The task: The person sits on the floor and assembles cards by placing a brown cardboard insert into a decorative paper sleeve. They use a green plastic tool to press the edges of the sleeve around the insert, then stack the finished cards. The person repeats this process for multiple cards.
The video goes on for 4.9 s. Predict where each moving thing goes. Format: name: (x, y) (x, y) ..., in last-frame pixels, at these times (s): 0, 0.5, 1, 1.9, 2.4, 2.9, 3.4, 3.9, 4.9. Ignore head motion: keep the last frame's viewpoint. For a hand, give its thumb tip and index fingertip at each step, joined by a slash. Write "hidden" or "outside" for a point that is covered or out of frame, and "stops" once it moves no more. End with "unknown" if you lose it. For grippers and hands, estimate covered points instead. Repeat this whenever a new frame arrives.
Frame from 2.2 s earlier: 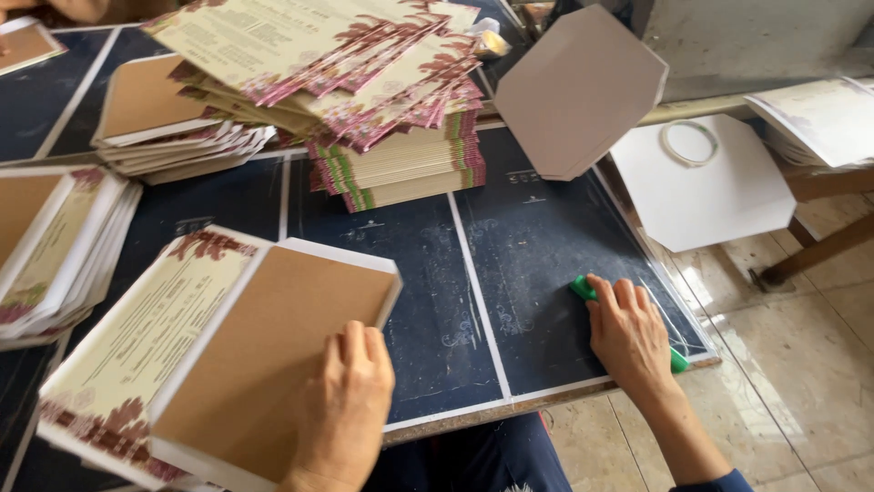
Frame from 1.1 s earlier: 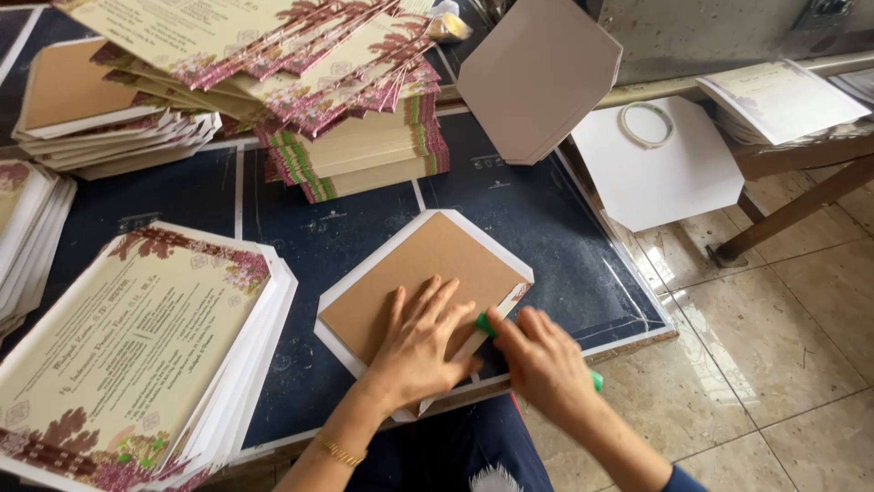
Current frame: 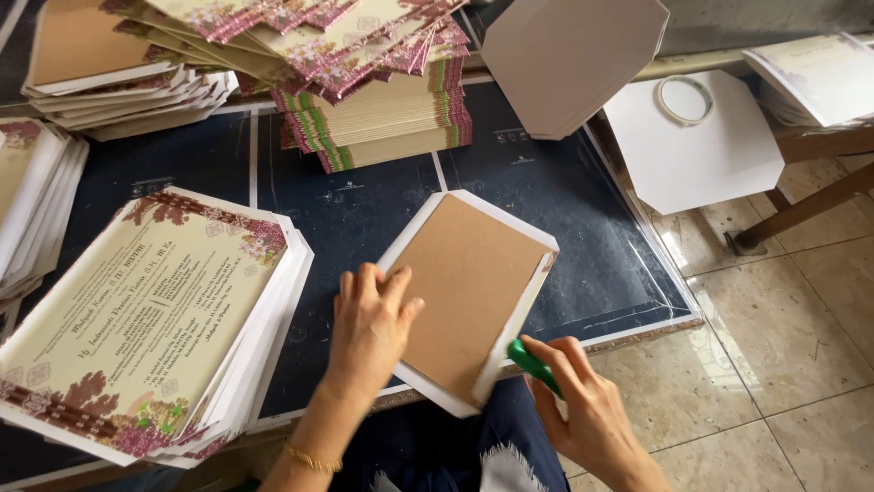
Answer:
green plastic folding tool: (549, 374) (601, 392) (637, 292) (536, 378) (483, 425) (617, 388) (634, 308) (620, 280) (598, 403)
floral card with brown cardboard insert: (462, 301) (468, 311) (449, 274) (447, 269) (449, 272) (490, 316) (485, 306) (468, 276) (501, 308)
left hand: (419, 304)/(406, 272) (489, 416)/(479, 378) (526, 336)/(495, 276) (473, 348)/(476, 295) (435, 265)/(455, 256) (477, 397)/(484, 329) (524, 388)/(507, 328) (522, 325)/(500, 258) (448, 336)/(453, 300)
right hand: (533, 379)/(524, 342) (557, 390)/(556, 376) (596, 290)/(607, 270) (513, 365)/(491, 323) (432, 417)/(429, 385) (590, 372)/(580, 359) (591, 330)/(606, 311) (580, 256)/(584, 236) (570, 382)/(562, 364)

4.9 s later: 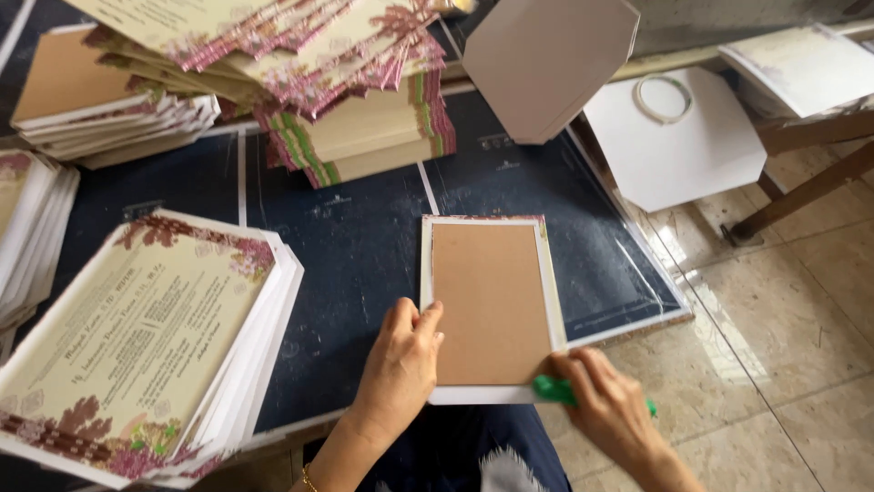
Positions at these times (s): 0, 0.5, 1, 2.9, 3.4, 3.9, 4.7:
green plastic folding tool: (591, 399) (613, 376) (606, 329) hidden (524, 374) (536, 244) (578, 241)
floral card with brown cardboard insert: (490, 309) (496, 309) (486, 293) (491, 304) (452, 301) (453, 304) (458, 311)
left hand: (438, 340)/(442, 304) (531, 440)/(500, 359) (518, 401)/(503, 356) (527, 364)/(538, 347) (333, 321)/(298, 273) (452, 316)/(422, 255) (416, 263)/(413, 258)
right hand: (562, 380)/(554, 362) (575, 373)/(573, 350) (565, 344)/(587, 333) unknown

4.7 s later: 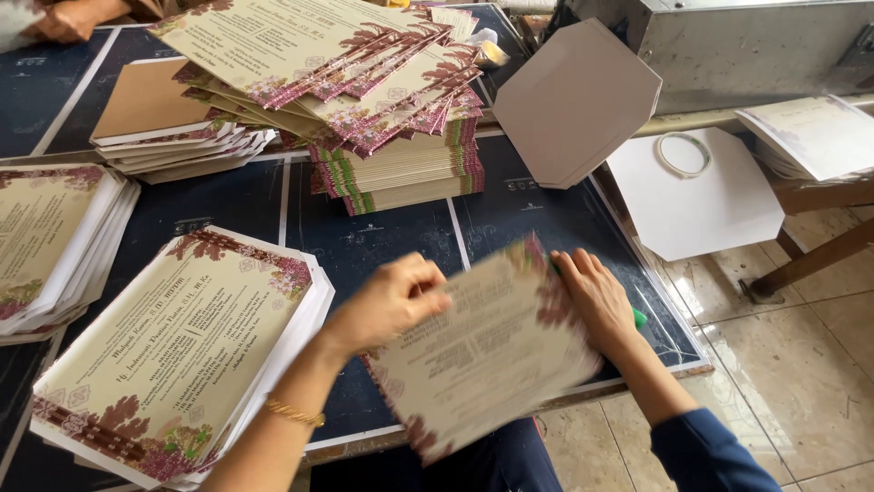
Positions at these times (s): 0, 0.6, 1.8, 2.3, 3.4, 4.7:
floral card with brown cardboard insert: (481, 348) (249, 28) (329, 21) (437, 157) hidden hidden
bunch of finished floral cards: (328, 75) (328, 75) (333, 71) (420, 167) (472, 292) (457, 270)
left hand: (447, 299)/(445, 294) (98, 43)/(75, 59) (226, 20)/(255, 40) (296, 171)/(253, 95) (359, 353)/(289, 226) (394, 338)/(314, 253)
right hand: (553, 282)/(560, 271) (564, 278)/(555, 247) (429, 75)/(417, 79) (553, 218)/(534, 190) (581, 313)/(570, 210) (522, 202)/(489, 152)

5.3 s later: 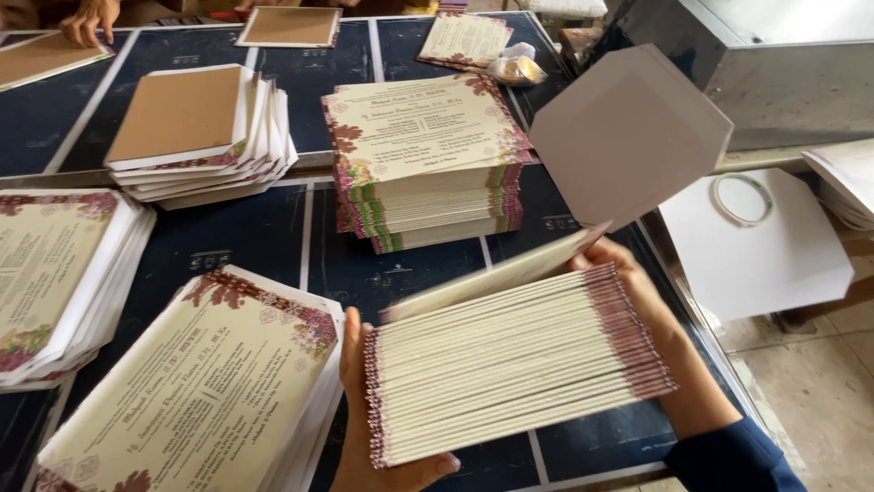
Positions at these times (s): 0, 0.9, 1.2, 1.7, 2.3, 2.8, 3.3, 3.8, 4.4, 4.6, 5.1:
green plastic folding tool: (644, 359) (644, 359) (644, 359) (644, 359) (641, 372) (652, 392) (503, 484) (334, 482) (705, 462) (719, 452) outside
bunch of finished floral cards: (516, 366) (513, 349) (500, 157) (421, 89) (427, 131) stops
floral card with brown cardboard insert: (195, 396) (195, 396) (195, 396) (195, 396) (195, 396) (202, 445) (197, 426) (173, 439) (447, 440) (500, 449) (510, 427)
left hand: (425, 416)/(358, 326) (444, 456)/(382, 338) (381, 219)/(377, 152) (322, 43)/(329, 75) (316, 409)/(296, 366) (242, 412)/(229, 415) (290, 435)/(273, 405) (229, 432)/(224, 442) (413, 335)/(432, 337) (472, 351)/(488, 354) (561, 489)/(539, 458)
right hand: (576, 252)/(560, 249) (570, 417)/(563, 349) (634, 197)/(594, 165) (508, 31)/(500, 83) (631, 376)/(636, 354) (635, 385)/(643, 370) (501, 471)/(476, 443) (340, 466)/(276, 442) (655, 416)/(647, 385) (672, 409)/(673, 382) (684, 446)/(686, 415)

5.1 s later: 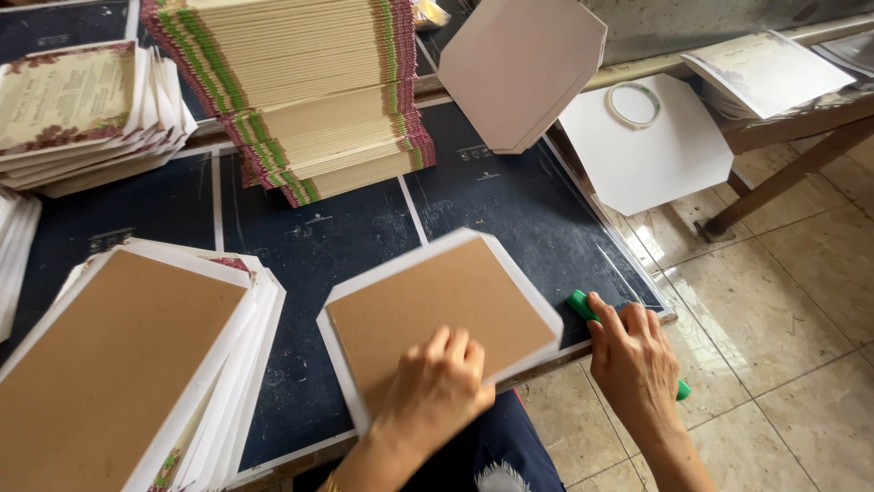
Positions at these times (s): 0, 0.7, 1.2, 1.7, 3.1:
green plastic folding tool: (628, 344) (512, 394) (528, 364) (484, 474) (565, 360)
floral card with brown cardboard insert: (437, 335) (424, 310) (422, 318) (432, 329) (437, 295)
left hand: (492, 382)/(468, 357) (456, 394)/(439, 329) (421, 402)/(421, 351) (372, 335)/(374, 305) (512, 342)/(488, 283)
right hand: (596, 323)/(595, 296) (500, 373)/(467, 343) (503, 349)/(488, 320) (467, 451)/(442, 418) (545, 346)/(521, 305)

